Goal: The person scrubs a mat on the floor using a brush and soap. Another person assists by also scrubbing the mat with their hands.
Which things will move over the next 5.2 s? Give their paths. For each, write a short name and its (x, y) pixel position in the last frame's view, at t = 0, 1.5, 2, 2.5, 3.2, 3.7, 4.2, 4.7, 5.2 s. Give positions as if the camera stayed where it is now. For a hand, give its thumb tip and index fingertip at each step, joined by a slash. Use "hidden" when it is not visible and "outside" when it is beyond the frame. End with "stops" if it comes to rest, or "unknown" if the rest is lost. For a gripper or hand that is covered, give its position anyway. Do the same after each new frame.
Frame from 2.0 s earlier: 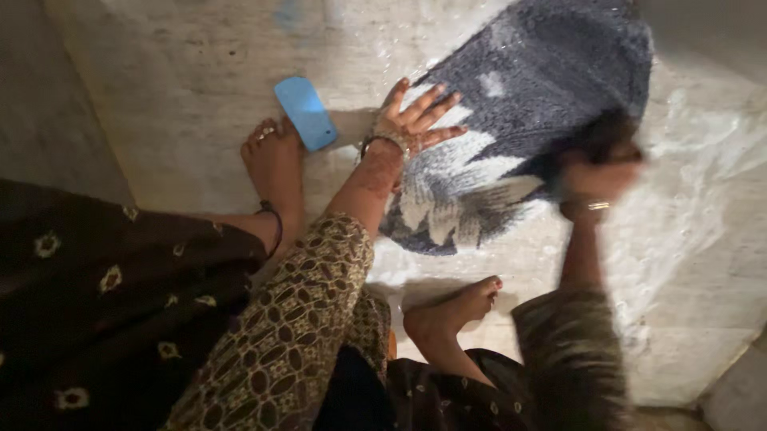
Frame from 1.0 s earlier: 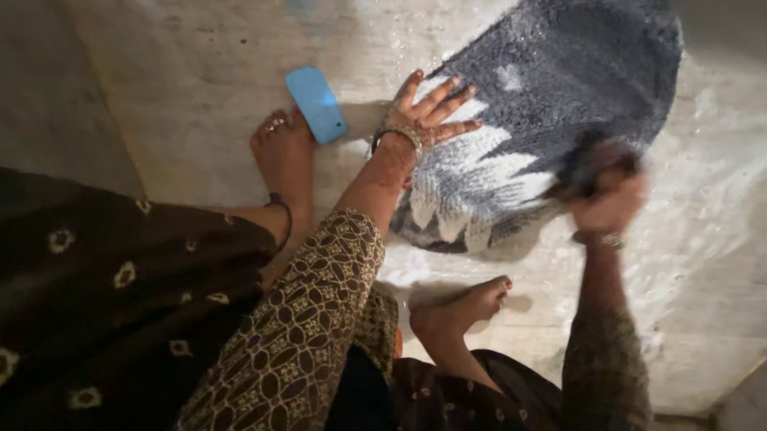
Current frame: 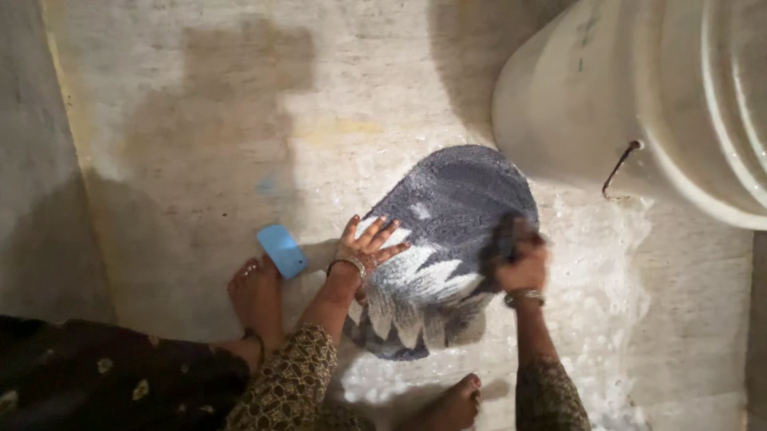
grey oval mat with white leaf pattern: (441, 249) (451, 242) (447, 239) outside (492, 279) (475, 277) (463, 268) (465, 266) (468, 272)
black scrub brush with blue bristles: (506, 243) (388, 332) (466, 388) (500, 388) (479, 331) (538, 350) (498, 357) (482, 332) (431, 297)
left hand: (357, 301)/(408, 240) (381, 270)/(427, 233) (379, 301)/(389, 291) (727, 316)/(736, 301) (394, 277)/(397, 223) (372, 274)/(386, 225) (378, 243)/(379, 222) stops
right hand: (489, 253)/(505, 242) (366, 338)/(406, 310) (503, 380)/(509, 379) (527, 394)/(535, 406) (462, 335)/(509, 331) (517, 341)/(559, 348) (469, 351)/(497, 345) (465, 331)/(509, 338) (417, 305)/(446, 280)

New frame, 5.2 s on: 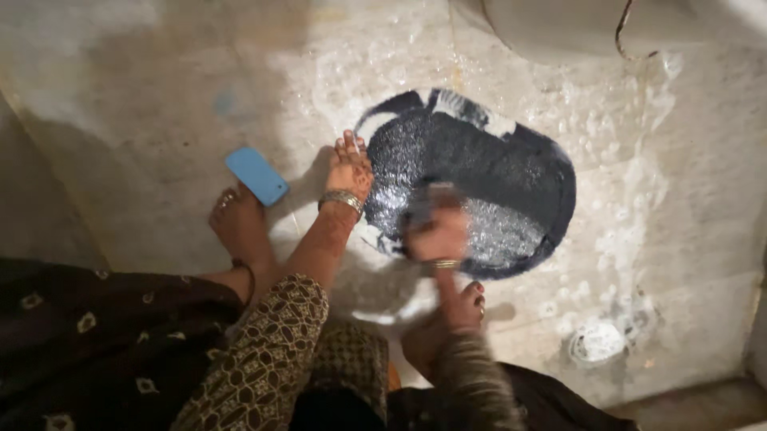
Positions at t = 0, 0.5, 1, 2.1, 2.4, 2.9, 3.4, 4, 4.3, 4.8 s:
grey oval mat with white leaf pattern: (464, 183) (463, 180) (463, 181) (462, 185) (464, 181) (459, 173) (454, 180) (467, 203) (469, 189) (462, 182)
black scrub brush with blue bristles: (425, 213) (390, 168) (510, 154) (534, 153) (367, 113) (556, 179) (549, 192) (443, 277) (487, 296) (507, 300)
left hand: (360, 168)/(359, 141) (364, 165)/(357, 137) (364, 167)/(361, 138) (374, 169)/(371, 144) (370, 175)/(362, 154) (368, 175)/(365, 151) (364, 168)/(360, 147) (357, 227)/(376, 190) (371, 210)/(379, 189) (408, 220)/(392, 218)
right hand: (412, 224)/(440, 193) (385, 201)/(411, 162) (486, 155)/(519, 146) (514, 141)/(565, 120) (358, 148)/(384, 89) (543, 162)/(597, 178) (534, 185)/(572, 169) (419, 280)/(460, 251) (499, 274)/(510, 261) (539, 296)/(544, 290)

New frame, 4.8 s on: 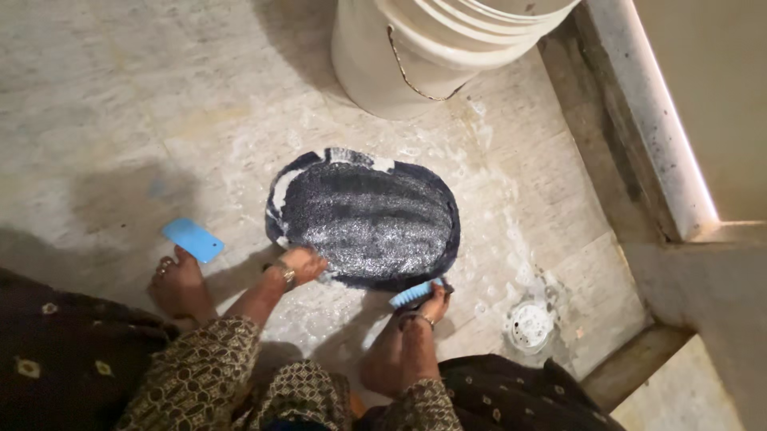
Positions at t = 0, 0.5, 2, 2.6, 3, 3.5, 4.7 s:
grey oval mat with white leaf pattern: (362, 219) (464, 218) (330, 202) stops
black scrub brush with blue bristles: (419, 293) (504, 315) (342, 257) (423, 242) (351, 251) (299, 252) (361, 195)
left hand: (328, 260)/(317, 265) (435, 183)/(437, 182) (277, 273)/(276, 206) (281, 273)/(279, 202) (279, 275)/(278, 207) (276, 272)/(278, 204) (280, 278)/(280, 209)
right hand: (439, 279)/(444, 276) (522, 317)/(534, 334) (332, 271)/(344, 242) (404, 240)/(418, 219) (345, 266)/(354, 233) (295, 276)/(300, 232) (344, 213)/(357, 185)

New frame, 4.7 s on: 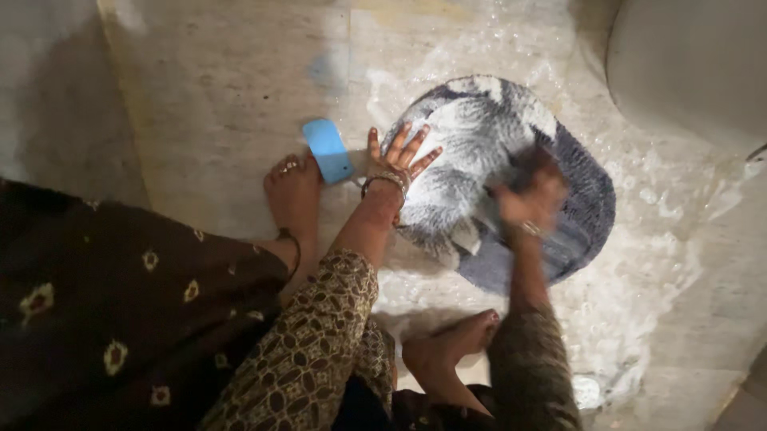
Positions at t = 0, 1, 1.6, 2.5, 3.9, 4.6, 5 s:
grey oval mat with white leaf pattern: (495, 183) (495, 182) (498, 189) (490, 181) (501, 193) (519, 173) (514, 187)
black scrub brush with blue bristles: (525, 177) (482, 103) (491, 121) (546, 290) (493, 234) (498, 194) (425, 217)
left hand: (391, 225)/(439, 147) (390, 220)/(437, 149) (388, 189)/(445, 146) (389, 224)/(443, 144) (396, 226)/(452, 146) (522, 221)/(566, 204) (459, 242)/(494, 234)
right hand: (495, 189)/(534, 168) (455, 122)/(506, 108) (474, 136)/(524, 129) (533, 259)/(569, 277) (534, 264)/(563, 269) (556, 259)/(582, 261) (551, 262)/(577, 262)

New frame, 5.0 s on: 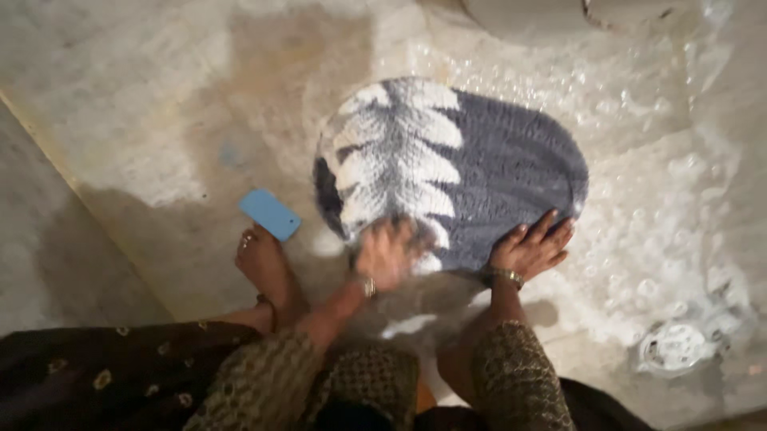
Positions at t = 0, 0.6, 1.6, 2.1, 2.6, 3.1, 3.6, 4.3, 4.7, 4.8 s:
grey oval mat with white leaf pattern: (449, 176) (455, 182) (464, 169) (458, 174) (455, 169) (455, 170) (458, 168) (463, 178) (459, 171) (456, 176)
black scrub brush with blue bristles: (401, 242) (372, 229) (367, 87) (409, 106) (424, 129) (437, 129) (461, 119) (440, 136) (451, 113) (450, 173)
left hand: (417, 252)/(437, 230) (379, 251)/(413, 231) (389, 154)/(380, 110) (442, 151)/(439, 121) (430, 151)/(446, 134) (460, 206)/(470, 167) (458, 138)/(488, 123) (454, 176)/(476, 139) (461, 164)/(487, 123) (460, 204)/(484, 165)

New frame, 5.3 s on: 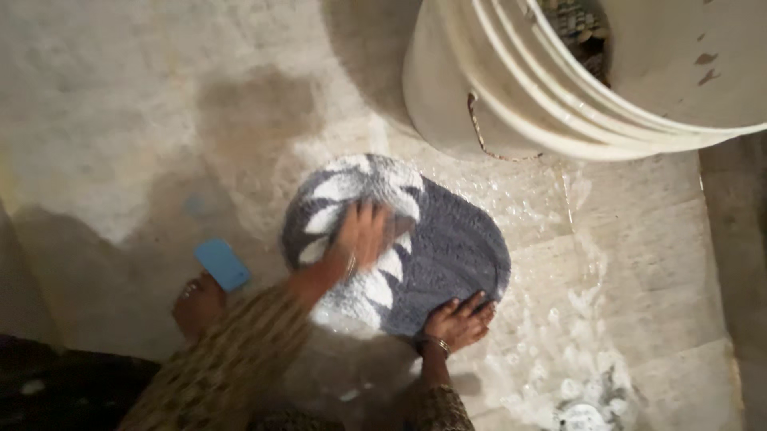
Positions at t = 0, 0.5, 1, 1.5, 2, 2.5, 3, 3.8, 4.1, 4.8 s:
grey oval mat with white leaf pattern: (397, 247) (398, 244) (406, 243) (416, 239) (423, 235) (415, 233) (417, 232) (400, 281) (402, 266) (398, 259)
black scrub brush with blue bristles: (373, 227) (371, 261) (347, 251) (344, 213) (340, 147) (368, 313) (358, 306) (386, 371) (366, 345) (327, 335)
left hand: (386, 249)/(404, 218) (386, 281)/(403, 251) (361, 263)/(378, 233) (355, 241)/(365, 199) (360, 192)/(355, 148) (387, 314)/(390, 273) (358, 248)/(353, 196) (312, 315)/(319, 291) (305, 331)/(317, 307) (302, 333)/(317, 303)
right hand: (456, 295)/(483, 289) (459, 294)/(486, 288) (466, 293)/(492, 287) (472, 294)/(497, 289) (475, 299)/(500, 298) (470, 296)/(496, 292) (472, 294)/(500, 288) (366, 367)/(413, 341) (340, 363)/(363, 332) (332, 359)/(355, 330)

